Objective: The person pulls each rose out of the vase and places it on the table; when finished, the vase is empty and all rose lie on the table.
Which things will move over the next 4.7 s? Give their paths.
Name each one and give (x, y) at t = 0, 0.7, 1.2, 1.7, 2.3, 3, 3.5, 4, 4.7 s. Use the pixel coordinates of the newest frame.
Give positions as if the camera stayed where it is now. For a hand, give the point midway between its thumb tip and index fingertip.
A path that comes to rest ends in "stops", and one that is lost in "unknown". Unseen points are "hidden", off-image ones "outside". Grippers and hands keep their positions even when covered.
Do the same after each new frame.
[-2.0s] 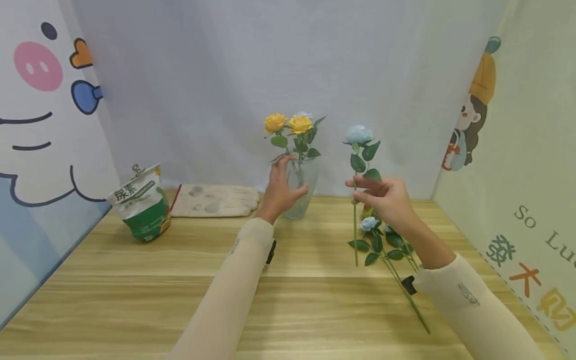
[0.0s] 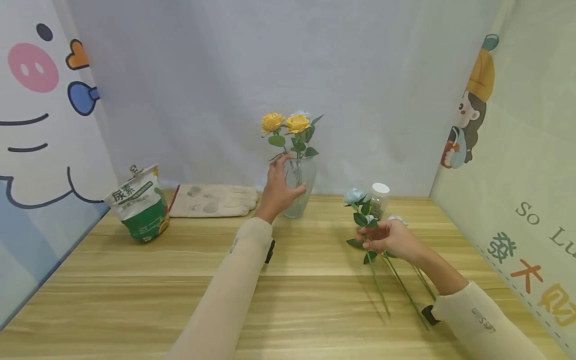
light blue rose: (363, 225) (359, 237) (358, 241) (357, 244) (358, 245) stops
right hand: (354, 237) (354, 246) (352, 253) (353, 255) (353, 256) (356, 255) (362, 240) (352, 223) (323, 192)

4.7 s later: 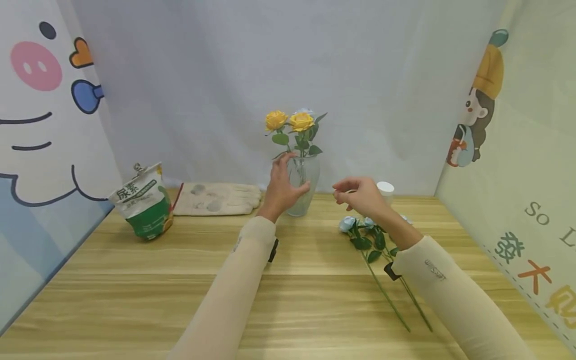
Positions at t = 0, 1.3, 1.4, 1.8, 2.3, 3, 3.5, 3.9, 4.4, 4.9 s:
yellow rose: (301, 145) (301, 145) (301, 145) (301, 145) (300, 145) (302, 141) (309, 128) (316, 122) (330, 108) (345, 94)
right hand: (327, 191) (301, 152) (301, 151) (297, 151) (293, 153) (293, 149) (298, 138) (303, 128) (317, 113) (331, 99)

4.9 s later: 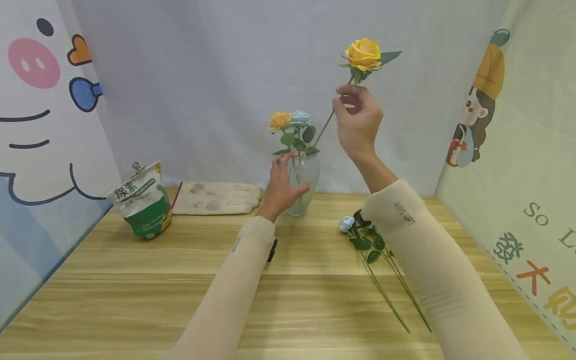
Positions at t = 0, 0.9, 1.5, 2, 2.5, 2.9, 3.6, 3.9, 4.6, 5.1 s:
yellow rose: (346, 94) (366, 91) (362, 134) (356, 160) (351, 177) (347, 202) (344, 225) (347, 231) (347, 242) (345, 243)
right hand: (331, 99) (347, 98) (345, 138) (343, 161) (338, 178) (336, 199) (332, 224) (332, 229) (335, 239) (333, 238)

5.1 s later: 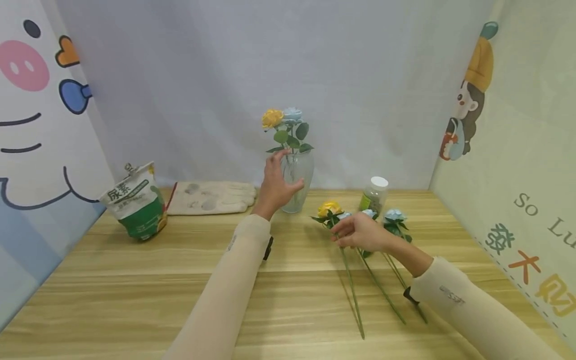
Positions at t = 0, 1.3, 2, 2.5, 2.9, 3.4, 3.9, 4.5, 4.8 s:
right hand: (328, 234) (329, 239) (330, 235) (333, 224) (325, 215) (312, 196) (295, 172) (281, 151) (270, 148)

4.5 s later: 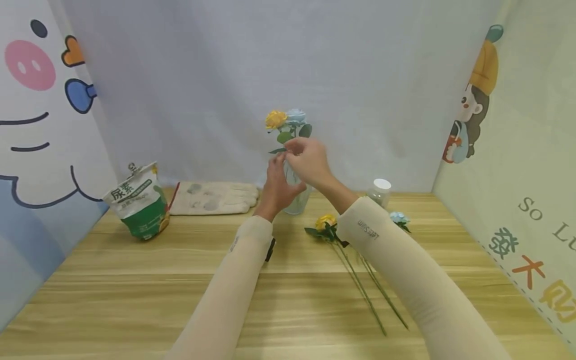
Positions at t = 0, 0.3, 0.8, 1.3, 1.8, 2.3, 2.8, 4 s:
yellow rose: (285, 140) (285, 140) (285, 141) (287, 142) (291, 140) (308, 122) (330, 106) (369, 92)
right hand: (283, 152) (273, 149) (277, 150) (278, 146) (281, 143) (297, 124) (321, 103) (360, 88)

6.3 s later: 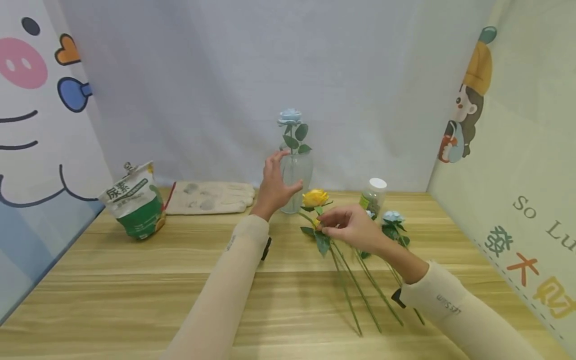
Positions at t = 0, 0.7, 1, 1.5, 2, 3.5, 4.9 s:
yellow rose: (324, 230) (326, 250) (325, 253) (325, 258) stops
right hand: (315, 223) (314, 240) (314, 243) (314, 247) (314, 250) (300, 165) (285, 140)

